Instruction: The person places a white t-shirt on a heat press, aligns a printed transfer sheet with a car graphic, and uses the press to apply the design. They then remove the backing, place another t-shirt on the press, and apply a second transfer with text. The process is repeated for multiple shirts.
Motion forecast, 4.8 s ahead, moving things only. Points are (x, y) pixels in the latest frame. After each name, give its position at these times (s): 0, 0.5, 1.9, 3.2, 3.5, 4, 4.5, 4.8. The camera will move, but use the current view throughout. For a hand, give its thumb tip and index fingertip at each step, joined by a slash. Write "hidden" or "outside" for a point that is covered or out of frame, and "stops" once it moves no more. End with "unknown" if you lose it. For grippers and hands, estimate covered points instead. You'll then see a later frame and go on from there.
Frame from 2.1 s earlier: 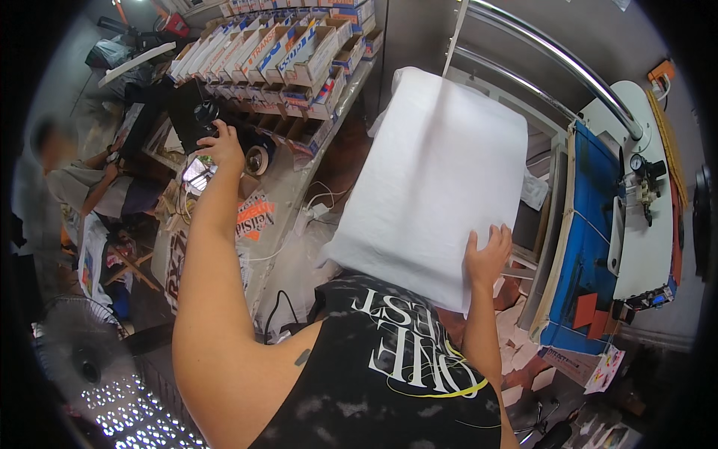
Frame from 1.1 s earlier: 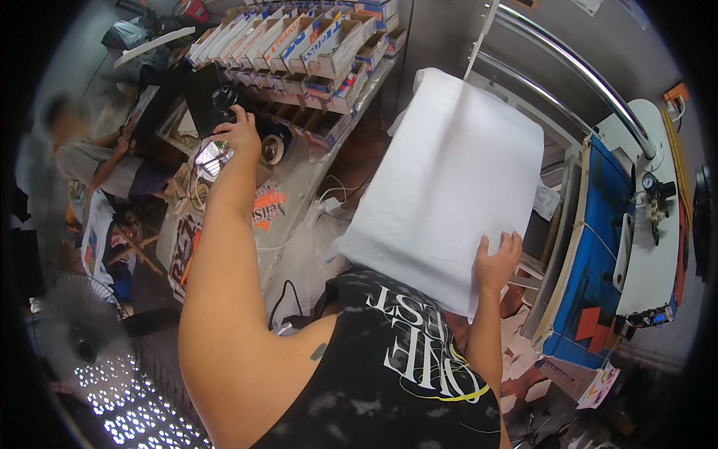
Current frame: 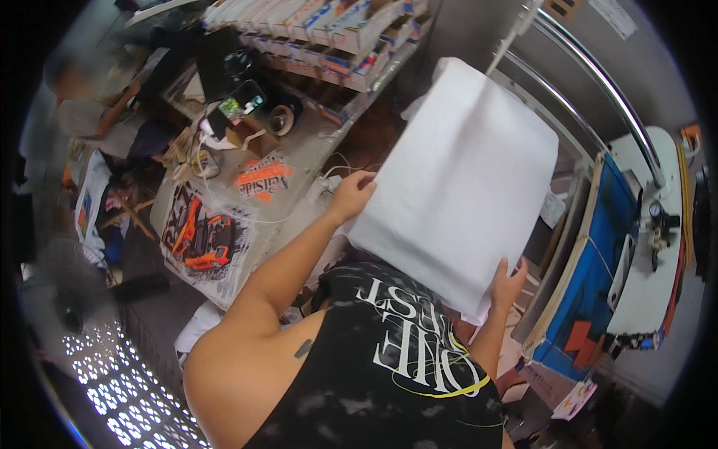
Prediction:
RX-7 orange car transfer sheet: (205, 232) (205, 232) (205, 232) (277, 266) (455, 162) (460, 164) (458, 169) (453, 173)
black-handled scissors: hidden hidden hidden hidden hidden (678, 281) (685, 269) (685, 301)
left hand: (374, 185)/(373, 177) (356, 186)/(366, 198) (329, 203)/(328, 204) (235, 285)/(222, 260) (372, 70)/(371, 83) (398, 157)/(395, 135) (428, 244)/(445, 223) (425, 261)/(441, 255)
right hand: (508, 257)/(516, 256) (505, 293)/(496, 286) (512, 272)/(504, 276) (651, 243)/(659, 239) (682, 280)/(679, 288) (678, 287)/(676, 287) (684, 270)/(689, 264) unknown

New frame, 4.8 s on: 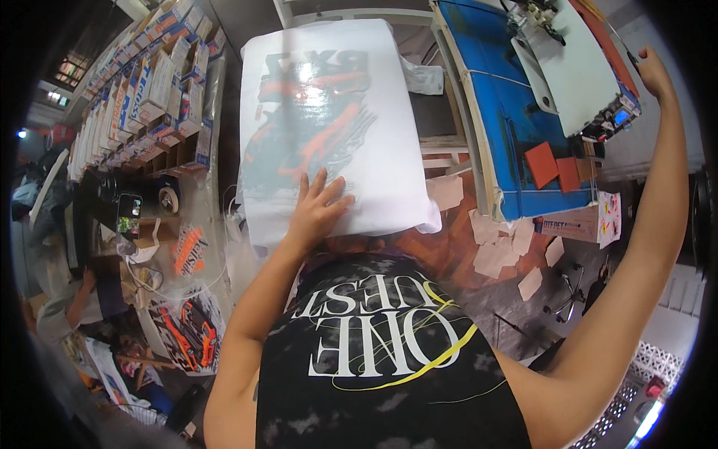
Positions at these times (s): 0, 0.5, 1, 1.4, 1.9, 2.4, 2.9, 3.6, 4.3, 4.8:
RX-7 orange car transfer sheet: (309, 126) (307, 123) (310, 125) (311, 128) (316, 126) (311, 147) (311, 154) (309, 161) (307, 172) (303, 177)
black-handled scissors: (633, 58) (645, 89) (381, 232) (378, 232) (379, 215) (385, 189) (385, 186) (396, 179) (387, 174) (390, 166)
left hand: (342, 213)/(349, 198) (339, 209)/(349, 201) (353, 195)/(360, 190) (355, 198)/(362, 192) (357, 201)/(365, 193) (364, 215)/(370, 208) (356, 226)/(362, 220) (325, 245)/(334, 242) (312, 257)/(324, 251) (299, 264)/(310, 259)
right hand: (636, 60)/(637, 50) (641, 91)/(644, 81) (377, 243)/(382, 223) (369, 240)/(377, 220) (369, 221)/(377, 206) (384, 201)/(382, 182) (378, 191)/(382, 180) (393, 190)/(394, 178) (380, 180)/(384, 170) (386, 180)/(390, 169)

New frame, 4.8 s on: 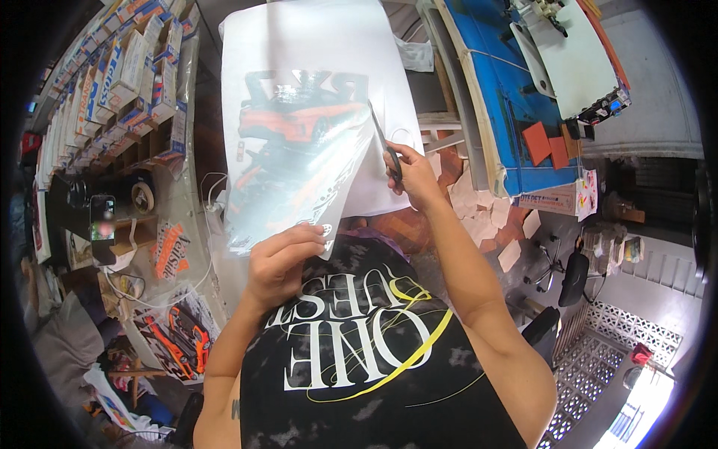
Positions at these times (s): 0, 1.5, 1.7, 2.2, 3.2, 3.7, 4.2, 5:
RX-7 orange car transfer sheet: (296, 157) (296, 161) (264, 130) (272, 98) (273, 115) (273, 115) (294, 139) (320, 113)
black-handled scissors: (386, 144) (393, 140) (402, 158) (385, 200) (628, 34) hidden hidden hidden
left hand: (304, 253)/(319, 247) (302, 166)/(270, 144) (279, 144)/(268, 119) (298, 154)/(298, 124) (347, 202)/(350, 194) (244, 266)/(225, 263) (215, 173)/(217, 162) (297, 36)/(298, 24)
right hand: (383, 157)/(384, 147) (389, 147)/(390, 136) (400, 170)/(399, 155) (388, 214)/(384, 199) (631, 51)/(632, 44) (500, 29)/(498, 8) (369, 151)/(355, 142) (342, 64)/(349, 54)

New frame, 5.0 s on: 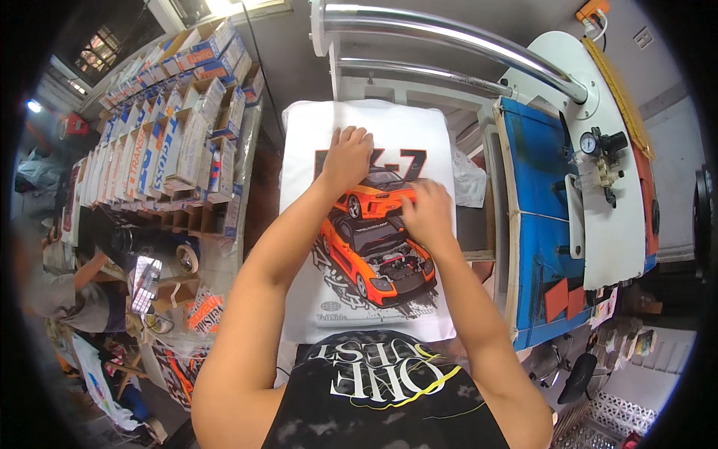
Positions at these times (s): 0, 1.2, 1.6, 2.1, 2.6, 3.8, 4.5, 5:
RX-7 orange car transfer sheet: (374, 236) (372, 231) (372, 231) (372, 231) (372, 231) (372, 231) (373, 224) (370, 215)
left hand: (365, 150)/(367, 136) (326, 118)/(326, 113) (317, 122)/(313, 124) (282, 161)/(299, 165) (278, 281)/(289, 279) (264, 291)/(270, 289) (322, 276)/(317, 250) (320, 266)/(316, 241)
right hand: (404, 198)/(412, 187) (409, 127)/(413, 123) (421, 128)/(427, 129) (454, 167)/(444, 168) (457, 281)/(445, 278) (469, 288)/(467, 285) (416, 285)/(432, 261) (416, 277)/(430, 253)

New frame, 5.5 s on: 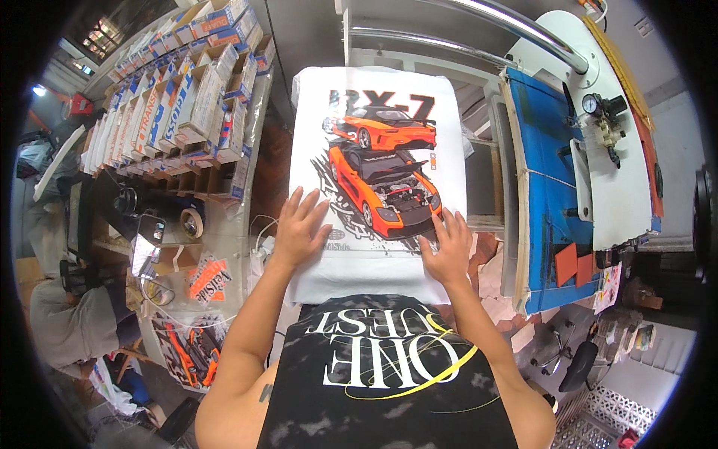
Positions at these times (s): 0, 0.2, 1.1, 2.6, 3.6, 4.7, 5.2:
white t-shirt: (377, 180) (377, 180) (377, 180) (379, 191) (380, 198) (376, 193) (376, 181)
left hand: (327, 227)/(326, 203) (327, 227)/(326, 203) (323, 225)/(324, 202) (280, 201)/(291, 199) (235, 236)/(241, 228) (246, 235)/(251, 230) (277, 161)/(309, 167)
right hand: (423, 240)/(436, 216) (422, 240)/(435, 217) (422, 242)/(434, 219) (464, 226)/(457, 226) (497, 248)/(493, 242) (494, 247)/(488, 244) (477, 183)/(450, 184)

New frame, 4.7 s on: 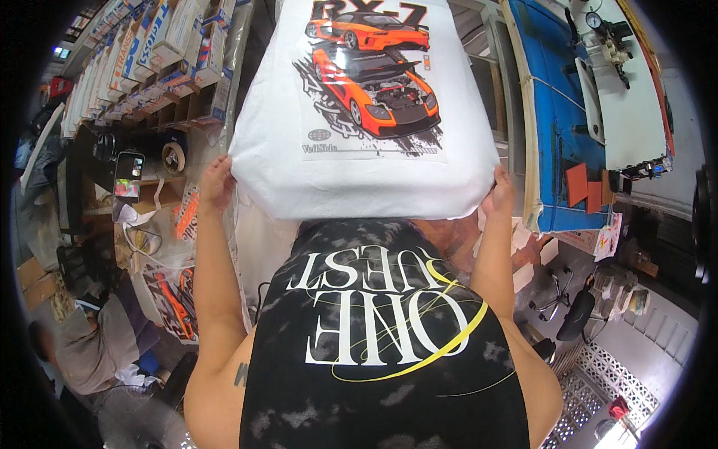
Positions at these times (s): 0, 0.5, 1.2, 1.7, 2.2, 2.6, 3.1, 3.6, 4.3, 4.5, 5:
heat press head with blue platen: (586, 107) (586, 107) (586, 107) (586, 107) (586, 107) (586, 107) (586, 107) (581, 104) (576, 101) (550, 90) (451, 67)
left hand: (229, 159)/(235, 154) (260, 78)/(294, 83) (238, 46)/(254, 44) (239, 43)/(257, 41) (242, 44)/(257, 39) (254, 69)/(252, 67) (309, 156)/(309, 142) (313, 152)/(311, 140) (312, 148)/(310, 137) (314, 147)/(312, 132) (246, 169)/(239, 167)
right hand: (496, 166)/(490, 164) (477, 96)/(448, 98) (489, 52)/(484, 50) (490, 48)/(479, 43) (491, 50)/(480, 45) (474, 65)/(474, 66) (621, 179)/(621, 183) (607, 170)/(611, 171) (603, 158)/(607, 160) (582, 152)/(589, 153) (464, 138)/(572, 103)

